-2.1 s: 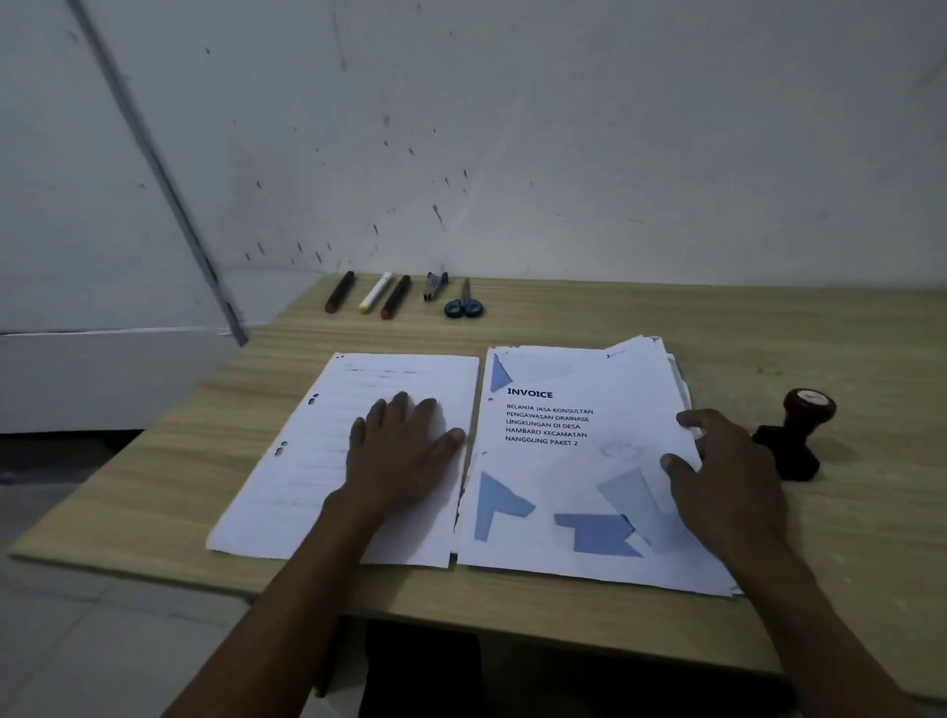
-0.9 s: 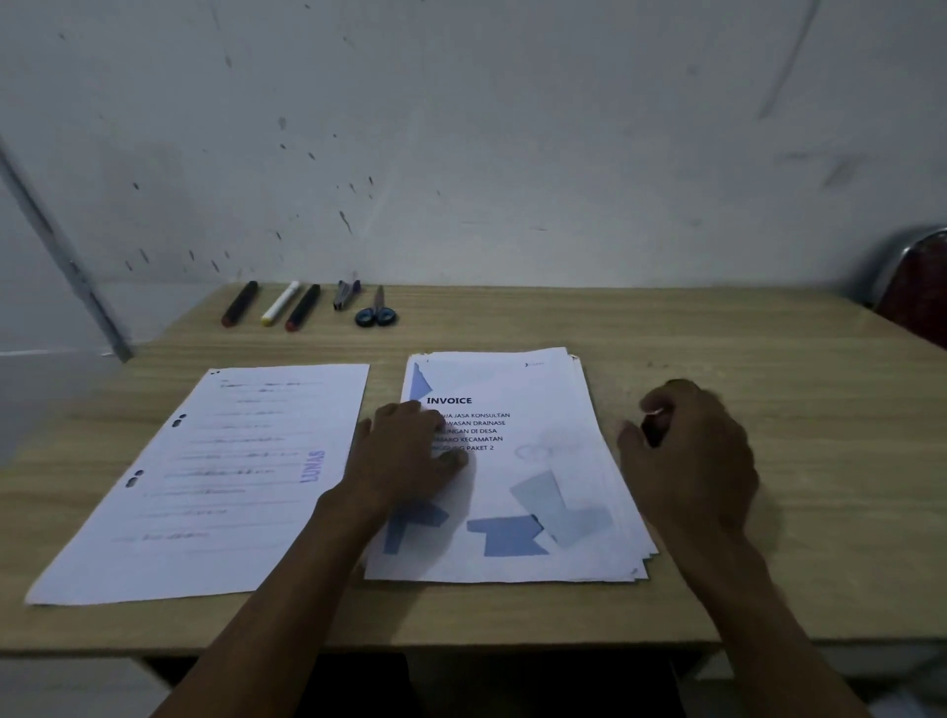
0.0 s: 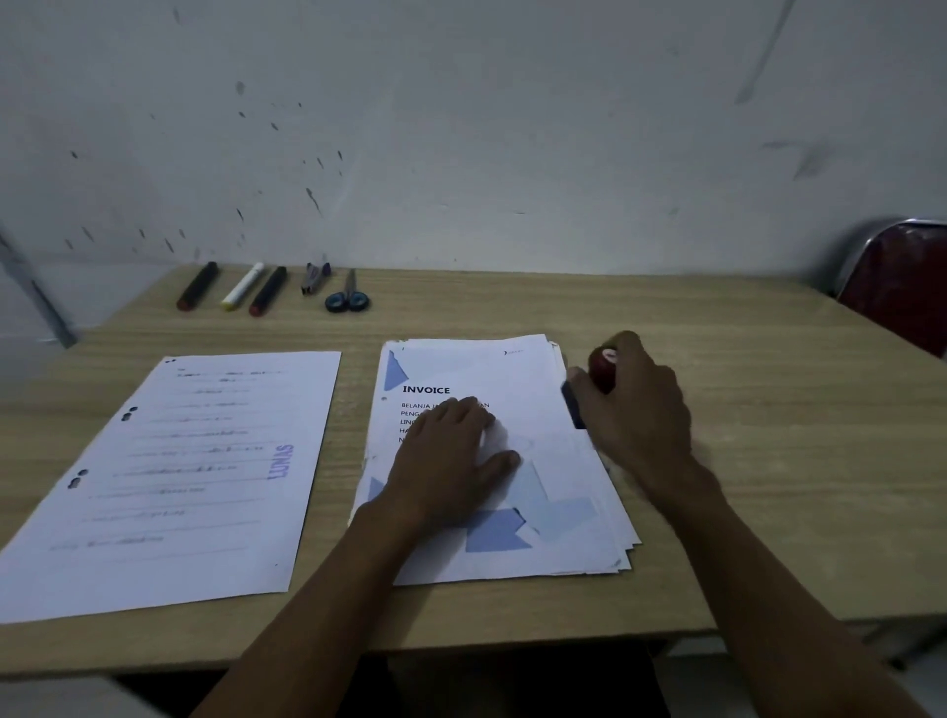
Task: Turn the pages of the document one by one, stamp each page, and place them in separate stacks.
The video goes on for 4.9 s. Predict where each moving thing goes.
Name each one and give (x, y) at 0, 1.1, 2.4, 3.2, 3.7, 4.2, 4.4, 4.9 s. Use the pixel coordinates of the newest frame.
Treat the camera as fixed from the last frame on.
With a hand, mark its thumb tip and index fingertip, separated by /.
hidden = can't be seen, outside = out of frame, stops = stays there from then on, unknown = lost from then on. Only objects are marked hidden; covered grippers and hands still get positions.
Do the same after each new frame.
red-handled rubber stamp: (595, 382) (598, 419) (653, 408) stops
invoice cover page with blue shapes: (482, 452) (482, 452) (482, 452) (482, 452) (469, 452) (409, 395) (323, 424) (217, 462)
left hand: (516, 452)/(489, 431) (512, 451)/(485, 427) (513, 452)/(489, 424) (445, 403)/(412, 384) (399, 397)/(386, 402) (312, 353)/(307, 368) (233, 371)/(220, 384) (127, 429)/(119, 411)
right hand: (573, 365)/(599, 359) (535, 372)/(567, 370) (640, 355)/(656, 391) (625, 368)/(682, 358) (563, 433)/(588, 424) (521, 393)/(533, 403) (445, 415)/(439, 430) (326, 452)/(338, 450)

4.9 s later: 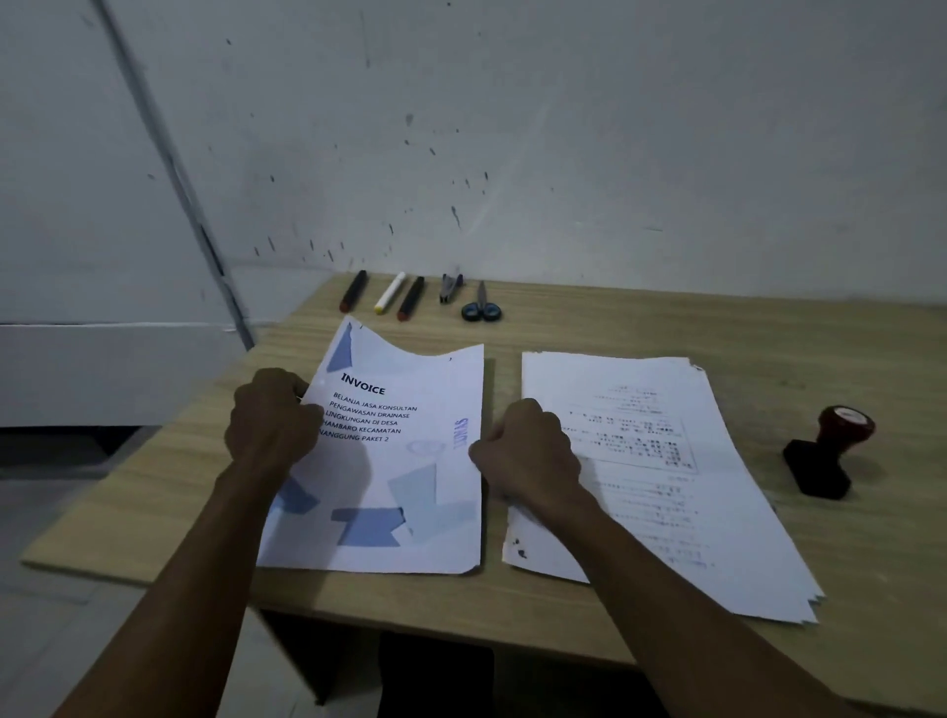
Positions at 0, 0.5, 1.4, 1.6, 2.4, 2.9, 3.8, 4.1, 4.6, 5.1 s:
red-handled rubber stamp: (827, 452) (827, 452) (827, 452) (827, 452) (834, 436) (773, 423) (768, 450) (778, 455) (778, 457) (759, 447)
left hand: (315, 411)/(309, 395) (375, 384)/(352, 359) (700, 485)/(758, 469) (701, 492)/(745, 457) (704, 490)/(717, 438) (668, 459)/(656, 421) (664, 456)/(649, 414) (663, 455)/(650, 414) (661, 455)/(649, 414) (664, 456)/(656, 420)
right hand: (482, 452)/(491, 451) (512, 434)/(525, 431) (777, 487)/(771, 473) (785, 487)/(787, 470) (801, 423)/(853, 400) (765, 398)/(792, 390) (706, 425)/(728, 432) (713, 412)/(726, 427) (712, 419)/(727, 427) (754, 401)/(766, 421)

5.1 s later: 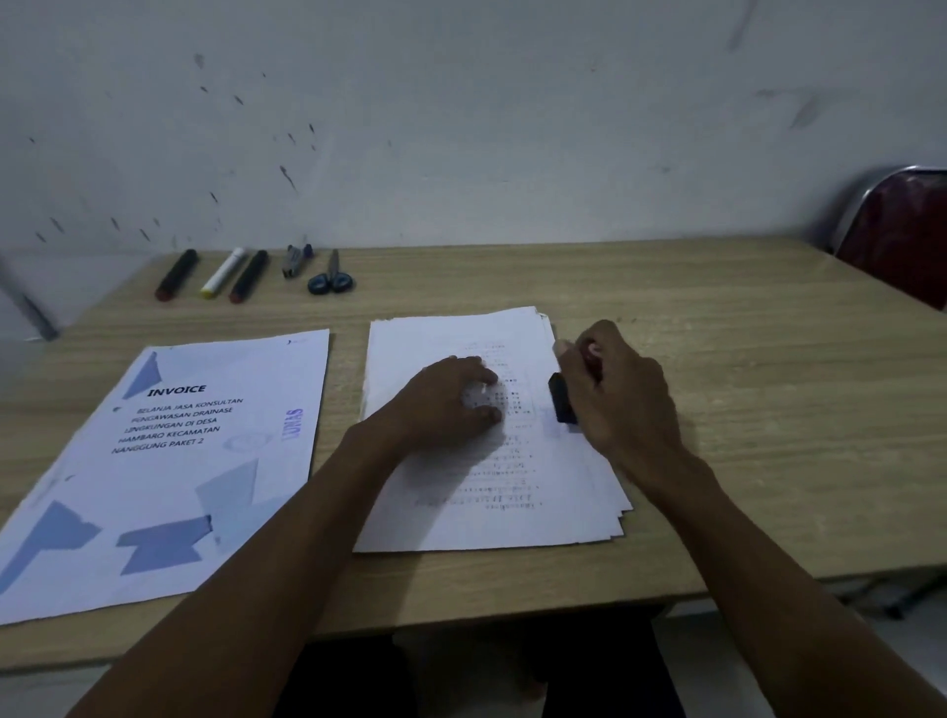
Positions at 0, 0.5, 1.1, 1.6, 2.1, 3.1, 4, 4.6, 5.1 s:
red-handled rubber stamp: (574, 385) (640, 380) (636, 371) stops
page with boxed text: (473, 426) (473, 426) (473, 426) (472, 414) (486, 400) (189, 387) (188, 459) stops
left hand: (501, 408)/(496, 373) (525, 411)/(516, 372) (605, 568)/(588, 464) (578, 459)/(574, 473) (598, 407)/(584, 412) (87, 348)/(92, 356) (163, 398)/(130, 368) (490, 375)/(487, 360) (510, 385)/(510, 375)
right hand: (562, 342)/(578, 359) (622, 337)/(633, 352) (603, 351)/(643, 305) (613, 395)/(631, 389) (529, 380)/(519, 382) (272, 355)/(278, 354) (295, 410)/(313, 377) (581, 349)/(593, 311) (608, 360)/(644, 342)

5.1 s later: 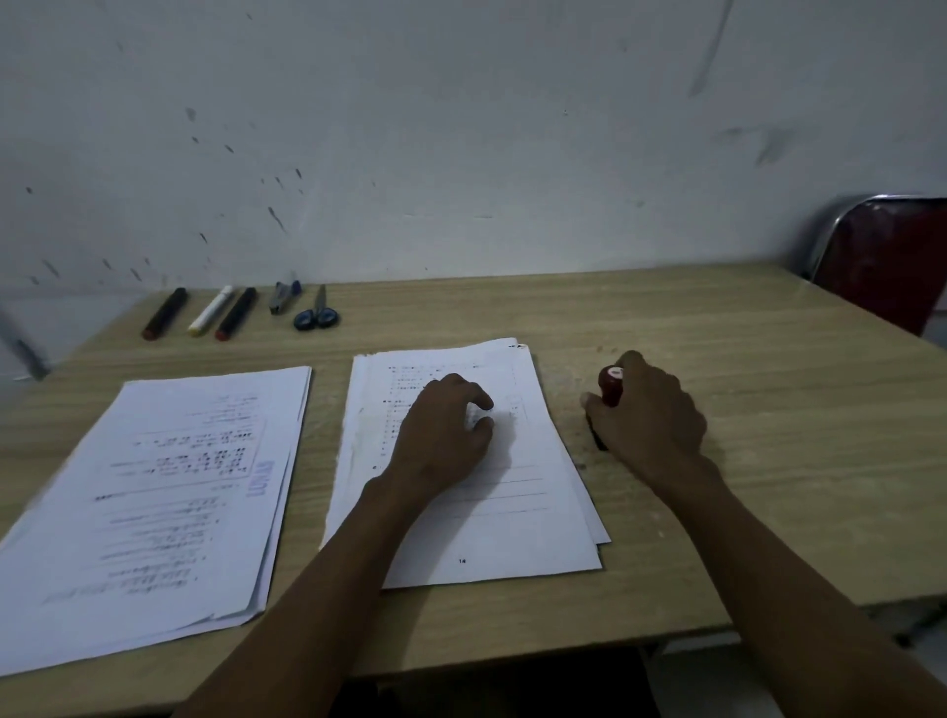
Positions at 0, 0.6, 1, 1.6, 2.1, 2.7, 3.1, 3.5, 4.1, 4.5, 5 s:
red-handled rubber stamp: (608, 400) (538, 405) (557, 421) (554, 422) (528, 416) (610, 406) stops
worksheet page with answer lines: (459, 459) (459, 459) (459, 459) (459, 459) (459, 459) (459, 459) (459, 459) (459, 459) (459, 459) (450, 457) (428, 382)
left hand: (488, 420)/(489, 409) (473, 418)/(473, 412) (472, 417)/(472, 408) (470, 420)/(471, 411) (471, 422)/(470, 416) (470, 421)/(472, 420) (469, 423)/(470, 419) (469, 423)/(470, 419) (484, 432)/(473, 417) (488, 438)/(472, 415) (415, 363)/(335, 323)
right hand: (585, 394)/(620, 374) (514, 389)/(536, 376) (503, 402)/(522, 386) (515, 389)/(526, 397) (511, 393)/(527, 395) (587, 374)/(615, 367) (594, 387)/(619, 386) (579, 401)/(624, 376) (511, 453)/(558, 452) (512, 467)/(552, 443) (531, 387)/(532, 388)

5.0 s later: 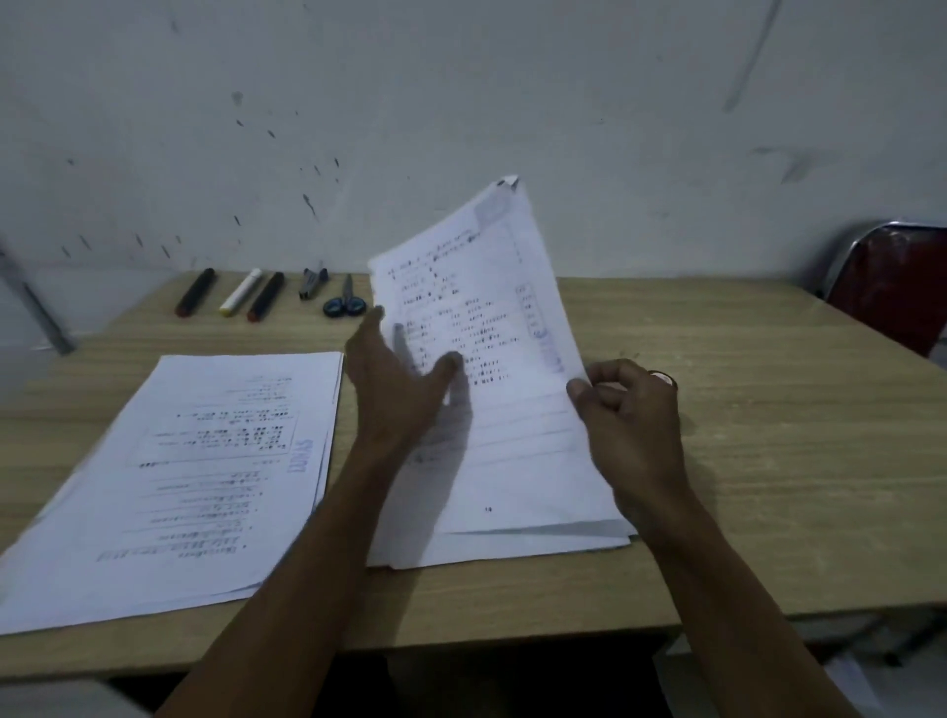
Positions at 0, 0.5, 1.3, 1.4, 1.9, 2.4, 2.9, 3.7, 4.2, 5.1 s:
red-handled rubber stamp: (663, 382) (663, 382) (663, 382) (663, 382) (663, 382) (663, 382) (600, 395) (596, 421) (594, 423) (632, 397)
worksheet page with answer lines: (473, 370) (330, 391) (189, 475) stops
left hand: (457, 352)/(378, 308) (269, 358)/(255, 358) (135, 440)/(70, 395) (158, 420)/(102, 380) (429, 391)/(419, 364) (505, 412)/(497, 391) (507, 421)/(503, 418) (494, 417)/(500, 416) stops
right hand: (572, 381)/(574, 382) (438, 395)/(434, 415) (283, 458)/(320, 449) (293, 451)/(326, 452) (529, 399)/(541, 392) (617, 401)/(663, 369) (575, 382)/(592, 355) (546, 370)/(560, 398) (549, 381)/(564, 400) (614, 337)/(629, 365)

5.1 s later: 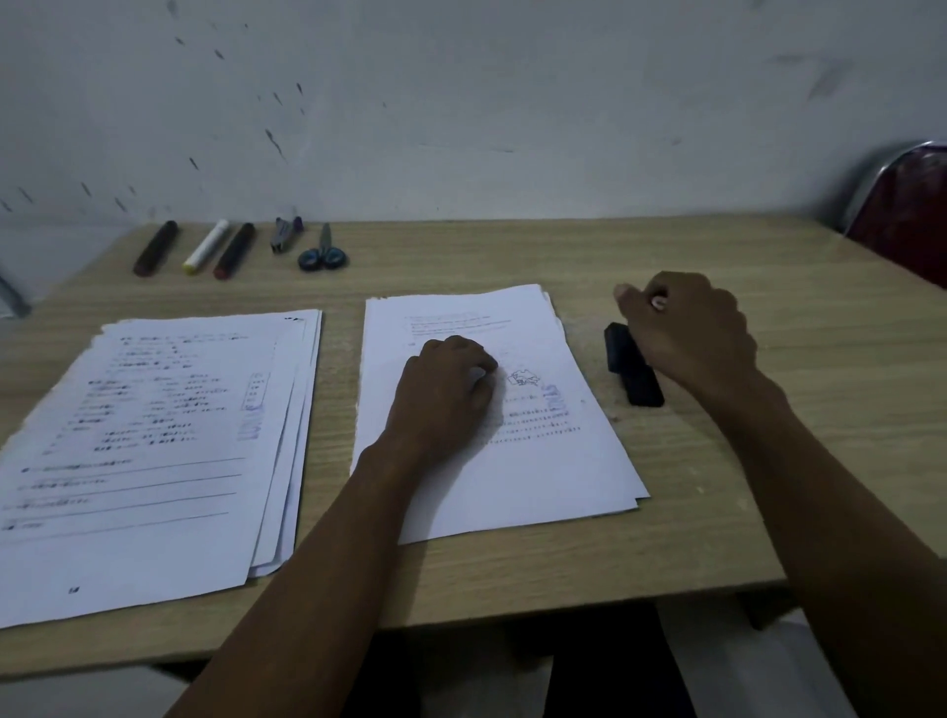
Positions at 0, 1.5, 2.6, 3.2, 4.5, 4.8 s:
page with a drawing: (476, 407) (476, 407) (319, 352) (146, 443) (163, 446) (163, 446)
left hand: (487, 374)/(494, 378) (485, 376)/(493, 374) (236, 314)/(223, 321) (47, 405)/(26, 392) (488, 353)/(489, 341) (473, 365)/(476, 356)
right hand: (622, 280)/(638, 311) (557, 417)/(596, 408) (435, 379)/(443, 404) (227, 446)/(255, 452) (636, 359)/(683, 345) (613, 344)/(677, 289)

